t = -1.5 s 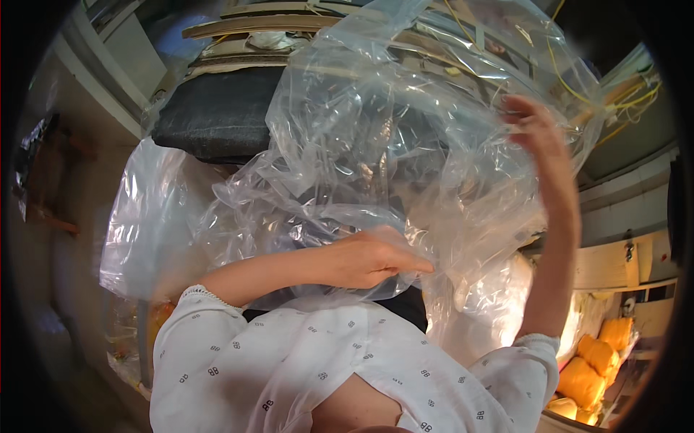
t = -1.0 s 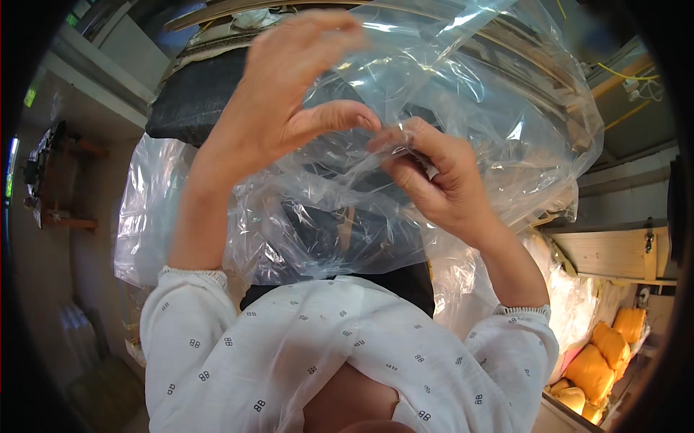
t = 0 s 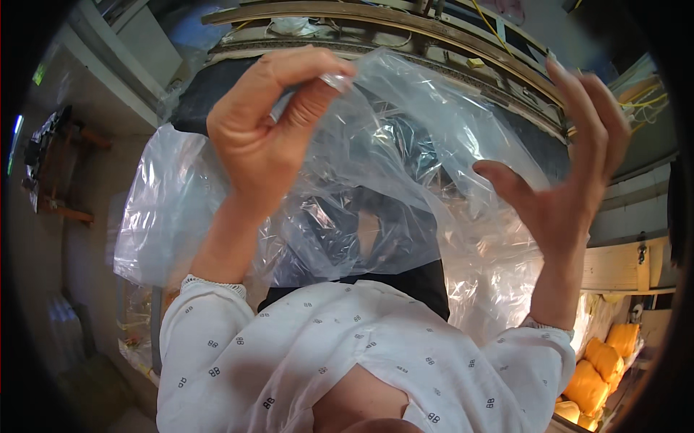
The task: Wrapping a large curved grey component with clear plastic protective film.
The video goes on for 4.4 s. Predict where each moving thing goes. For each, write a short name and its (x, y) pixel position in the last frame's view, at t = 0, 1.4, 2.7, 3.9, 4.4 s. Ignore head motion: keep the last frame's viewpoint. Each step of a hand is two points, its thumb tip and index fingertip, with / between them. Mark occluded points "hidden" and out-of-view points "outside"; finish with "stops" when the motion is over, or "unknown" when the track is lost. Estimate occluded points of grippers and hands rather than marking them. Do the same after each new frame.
large clear plastic film sheet: (380, 173) (475, 197) (351, 153) (364, 160) (362, 150)
left hand: (338, 90)/(342, 71) (194, 68)/(187, 69) (189, 67)/(189, 65) (198, 63)/(198, 67) (186, 70)/(186, 75)

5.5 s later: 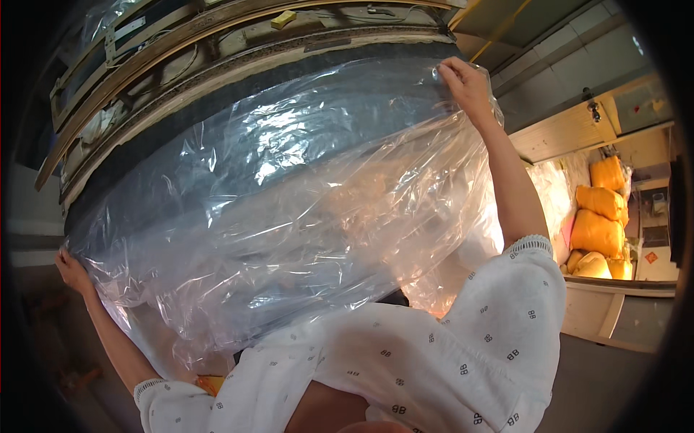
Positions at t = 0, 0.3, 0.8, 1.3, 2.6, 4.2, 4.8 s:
large clear plastic film sheet: (298, 200) (295, 207) (240, 216) (238, 196) (202, 202) (286, 237) (306, 210)
left hand: (62, 251)/(60, 252) (55, 279)/(55, 276) (44, 282)/(42, 275) (69, 189)/(70, 189) (49, 211)/(57, 209) (213, 135)/(197, 101) (74, 241)/(73, 235)
right hand: (440, 71)/(444, 65) (415, 65)/(423, 64) (455, 10)/(451, 8) (442, 30)/(444, 29) (456, 38)/(453, 43) (374, 89)/(377, 95) (446, 162)/(442, 147)

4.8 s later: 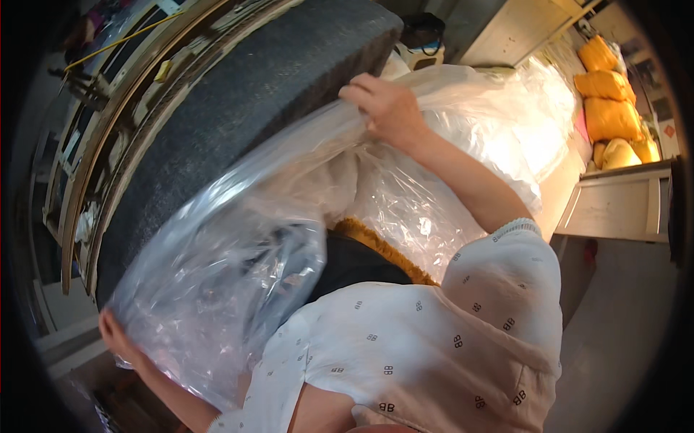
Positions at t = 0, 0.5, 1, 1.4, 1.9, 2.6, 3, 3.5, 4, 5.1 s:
large clear plastic film sheet: (249, 216) (326, 219) (282, 196) (256, 188) (235, 222) (179, 267) (179, 279) (235, 228) (244, 227) (242, 227)
left hand: (106, 313)/(105, 310) (97, 323)/(95, 322) (106, 317)/(106, 320) (116, 338)/(119, 338) (104, 319)/(107, 318) (101, 295)/(101, 295) (103, 283)/(104, 283) (111, 319)/(111, 320) (109, 322)/(109, 322) (106, 343)/(106, 342)
right hand: (367, 108)/(351, 96) (536, 232)/(539, 231) outside (353, 0)/outside (259, 210)/(254, 210) (226, 284)/(219, 266) unknown

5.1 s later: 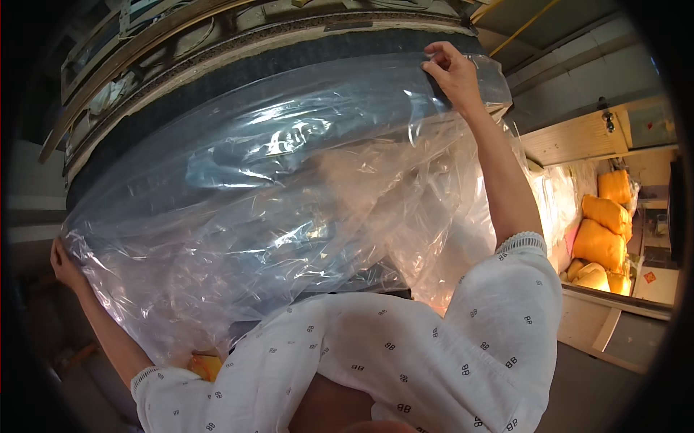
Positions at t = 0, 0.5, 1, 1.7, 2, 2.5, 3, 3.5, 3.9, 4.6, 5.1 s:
large clear plastic film sheet: (298, 195) (265, 198) (274, 168) (281, 159) (281, 154) (298, 195) (346, 205) (348, 176) (309, 177) (241, 221) (272, 219)
left hand: (56, 242)/(55, 239) (48, 282)/(47, 275) (70, 155)/(71, 152) (60, 186)/(62, 181) (69, 163)/(71, 166) (138, 110)/(128, 84) (152, 142)/(153, 142) (71, 224)/(75, 226) (71, 233)/(77, 234) (67, 183)/(68, 187) (76, 182)/(79, 179)
right hand: (425, 68)/(428, 54) outside (443, 19)/(441, 18) (459, 12)/(458, 20) (458, 19)/(455, 31) (427, 79)/(432, 88) (497, 217)/(496, 217) (580, 69)/(583, 62) (472, 60)/(473, 47) (296, 276)/(286, 271) (513, 140)/(512, 132)

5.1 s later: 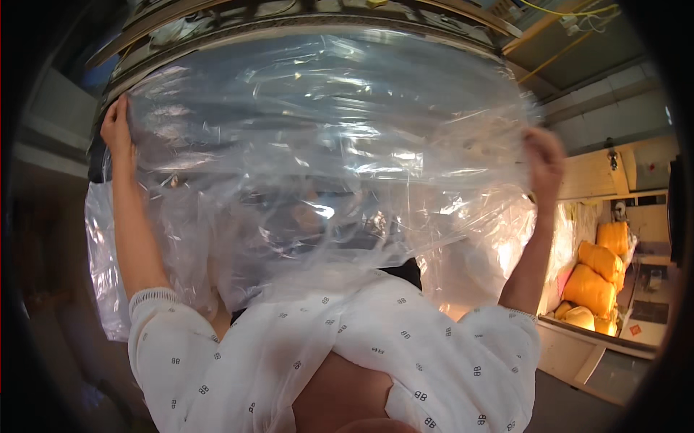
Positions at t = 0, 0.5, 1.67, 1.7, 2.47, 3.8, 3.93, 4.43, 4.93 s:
large clear plastic film sheet: (325, 162) (366, 163) (325, 153) (326, 152) (309, 139) (326, 118) (313, 121) (303, 158) (361, 159)
left hand: (123, 98)/(125, 99) (126, 107)/(128, 108) (65, 182)/(69, 176) (64, 185)/(68, 179) (57, 156)/(57, 152) (134, 83)/(135, 85) (90, 102)/(90, 103) (36, 262)/(38, 258) (252, 72)/(257, 58)
right hand: (529, 145)/(529, 136) (538, 171)/(534, 161) (444, 85)/(452, 70) (445, 83)/(452, 68) (483, 30)/(486, 30) (502, 49)/(505, 54) (487, 38)/(489, 43) (415, 67)/(413, 64) (424, 89)/(429, 76)

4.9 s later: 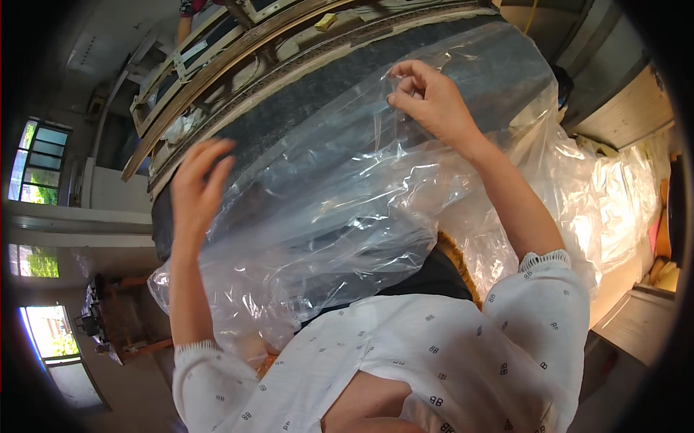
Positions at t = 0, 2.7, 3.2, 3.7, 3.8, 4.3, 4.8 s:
large clear plastic film sheet: (358, 200) (236, 211) (325, 153) (362, 240) (397, 177) (363, 185) (354, 207)
left hand: (225, 166)/(224, 152) (142, 211)/(141, 215) (143, 218)/(145, 219) (148, 205)/(148, 205) (144, 218)/(143, 219) (147, 237)/(144, 238) (141, 245)/(139, 246)

